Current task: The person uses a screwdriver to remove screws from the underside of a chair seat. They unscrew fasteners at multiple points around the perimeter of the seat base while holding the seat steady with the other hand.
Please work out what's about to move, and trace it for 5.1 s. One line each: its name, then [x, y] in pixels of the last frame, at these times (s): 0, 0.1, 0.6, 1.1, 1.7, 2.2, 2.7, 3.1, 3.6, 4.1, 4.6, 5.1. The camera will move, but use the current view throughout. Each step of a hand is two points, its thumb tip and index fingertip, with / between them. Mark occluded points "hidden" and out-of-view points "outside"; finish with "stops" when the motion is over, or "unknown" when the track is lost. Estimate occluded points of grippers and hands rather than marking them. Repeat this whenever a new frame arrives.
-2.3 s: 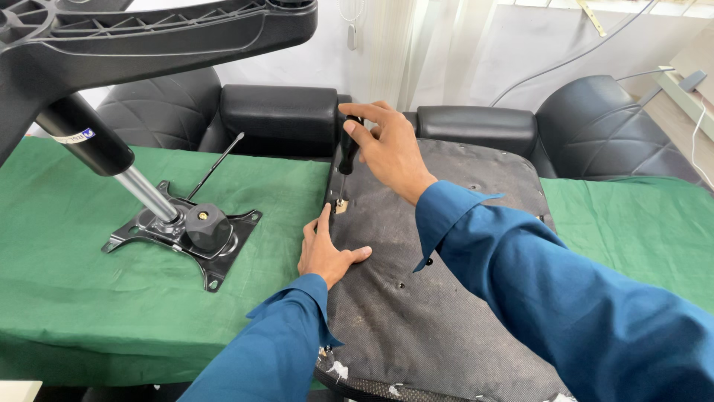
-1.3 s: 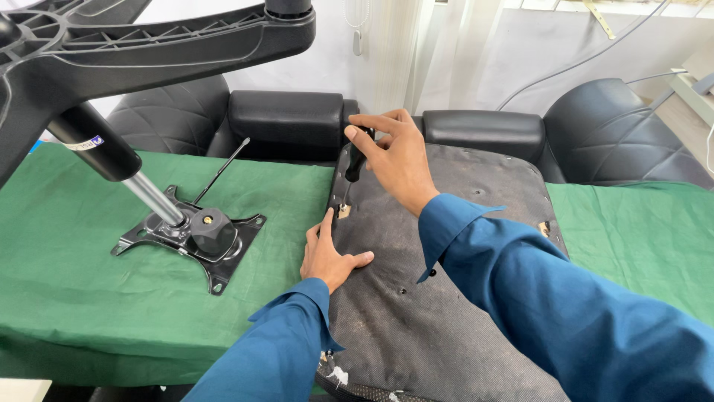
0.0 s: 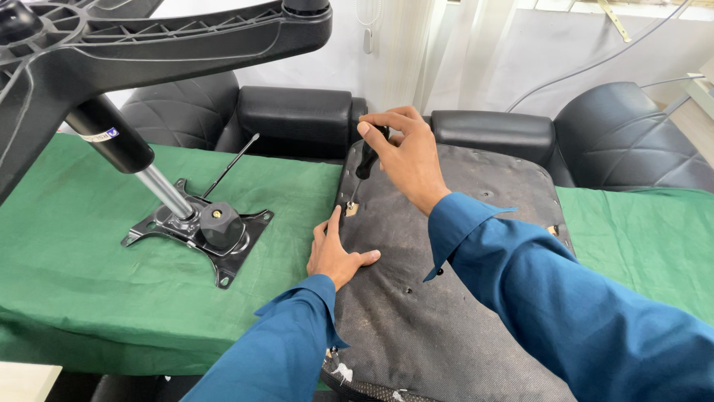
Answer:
right hand: [364, 129]/[363, 123] [362, 130]/[361, 122] [367, 134]/[363, 120] [375, 128]/[367, 117] [372, 136]/[364, 122] [386, 139]/[377, 125] [383, 141]/[381, 124] [374, 137]/[375, 125] [379, 136]/[379, 130] [378, 134]/[373, 120] [363, 130]/[367, 120] [375, 126]/[368, 117]

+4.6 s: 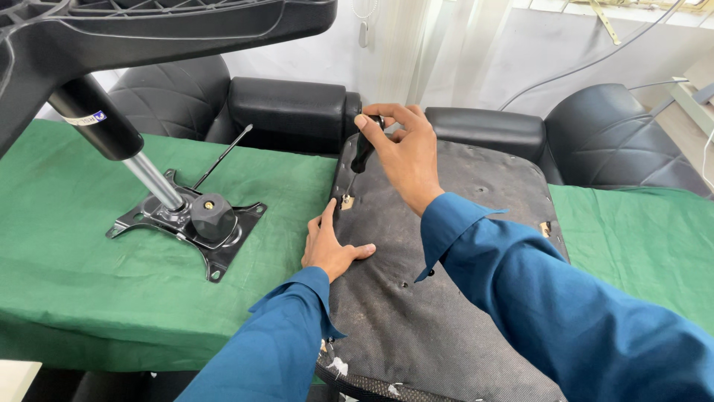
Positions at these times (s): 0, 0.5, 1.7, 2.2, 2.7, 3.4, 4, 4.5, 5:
right hand: [360, 121]/[364, 112] [373, 117]/[365, 108] [367, 123]/[362, 105] [361, 121]/[362, 104] [367, 119]/[367, 113] [369, 120]/[373, 114] [376, 119]/[371, 108] [378, 121]/[364, 107] [368, 124]/[367, 105]

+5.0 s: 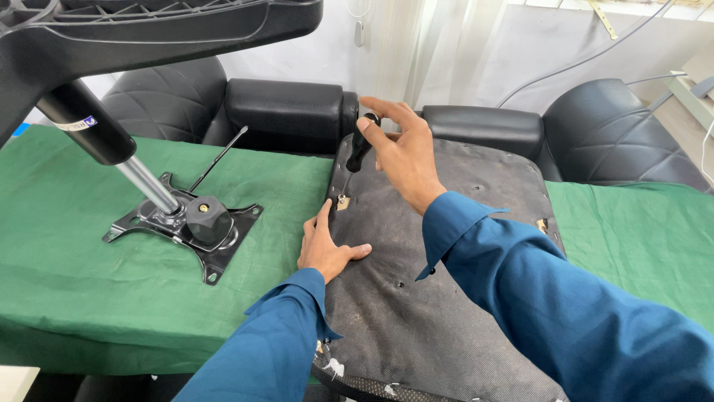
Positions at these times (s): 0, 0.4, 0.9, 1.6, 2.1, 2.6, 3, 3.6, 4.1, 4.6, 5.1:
black-handled screwdriver: [357, 156] [358, 157] [350, 157] [355, 155] [353, 155] [354, 158] [366, 156] [434, 199] [427, 212] [432, 215] [432, 215]
right hand: [363, 124]/[361, 104] [361, 123]/[364, 108] [355, 128]/[345, 112] [364, 122]/[357, 106] [355, 131]/[354, 107] [348, 132]/[348, 116] [372, 129]/[374, 107] [478, 180]/[479, 181] [446, 190]/[454, 189] [354, 207]/[358, 199] [358, 202]/[359, 197]

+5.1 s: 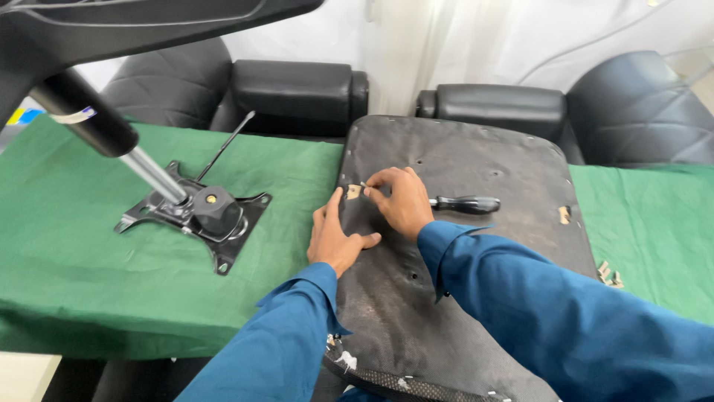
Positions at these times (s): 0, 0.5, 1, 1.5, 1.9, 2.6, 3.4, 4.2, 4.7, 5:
black-handled screwdriver: [448, 203] [448, 203] [448, 203] [448, 203] [447, 204] [424, 200] [351, 237] [351, 242] [347, 247] [336, 250]
small metal screw: [365, 186] [561, 192] hidden hidden hidden hidden hidden hidden hidden hidden
left hand: [378, 240]/[335, 189] [373, 239]/[333, 192] [373, 239]/[333, 191] [372, 239]/[331, 192] [374, 241]/[330, 193] [359, 270]/[329, 222] [354, 267]/[328, 224] [344, 263]/[329, 225] stops
right hand: [369, 192]/[370, 186] [558, 194]/[563, 190] [600, 250]/[603, 243] [598, 248]/[607, 241] [472, 203]/[477, 177] [440, 171]/[452, 151] [353, 203]/[365, 173] [350, 208]/[359, 175] [345, 214]/[351, 182] [327, 212]/[330, 174]

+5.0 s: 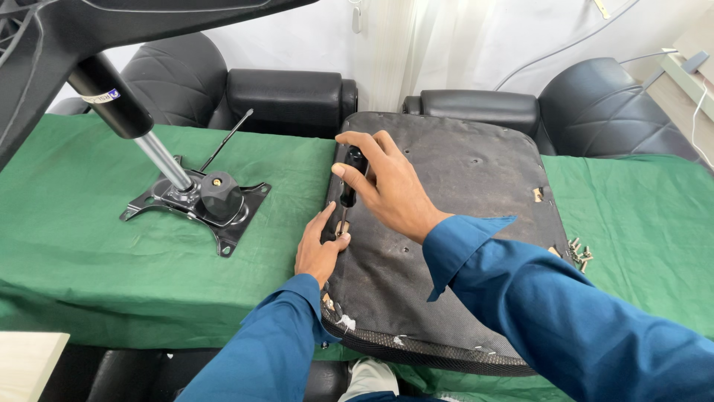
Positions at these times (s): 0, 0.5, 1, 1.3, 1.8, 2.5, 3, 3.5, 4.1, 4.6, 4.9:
left hand: [347, 237]/[332, 203] [346, 238]/[331, 203] [347, 238]/[332, 204] [346, 239]/[331, 205] [347, 239]/[332, 204] [340, 237]/[335, 231] [340, 239]/[335, 230] [359, 243]/[323, 206] stops
right hand: [337, 170]/[340, 138] [343, 164]/[342, 140] [352, 159]/[338, 137] [350, 150]/[345, 135] [367, 140]/[351, 132] [360, 146]/[359, 134] [364, 137]/[358, 132] [372, 145]/[355, 136] [369, 143]/[355, 131] [352, 155]/[345, 139] [364, 143]/[360, 138]

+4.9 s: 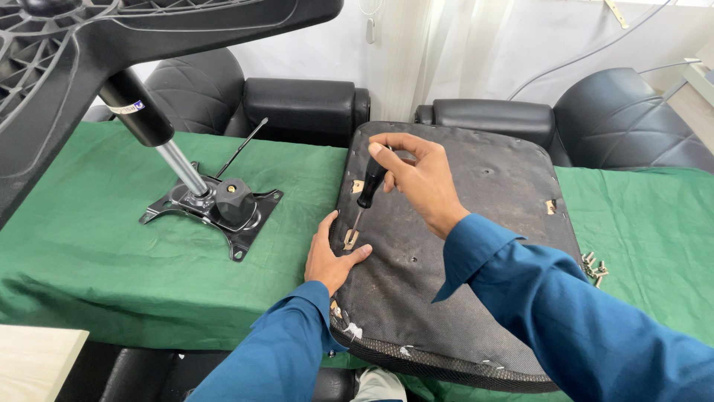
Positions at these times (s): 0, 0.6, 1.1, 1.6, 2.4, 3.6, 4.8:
left hand: [370, 249]/[333, 212] [369, 249]/[333, 211] [369, 249]/[335, 211] [355, 244]/[347, 240] [352, 243]/[345, 236] [350, 249]/[338, 219] [346, 248]/[334, 217]
right hand: [375, 152]/[372, 147] [384, 149]/[372, 139] [361, 156]/[348, 146] [364, 158]/[360, 148] [366, 161]/[361, 144] [364, 165]/[359, 153] [367, 157]/[363, 141]

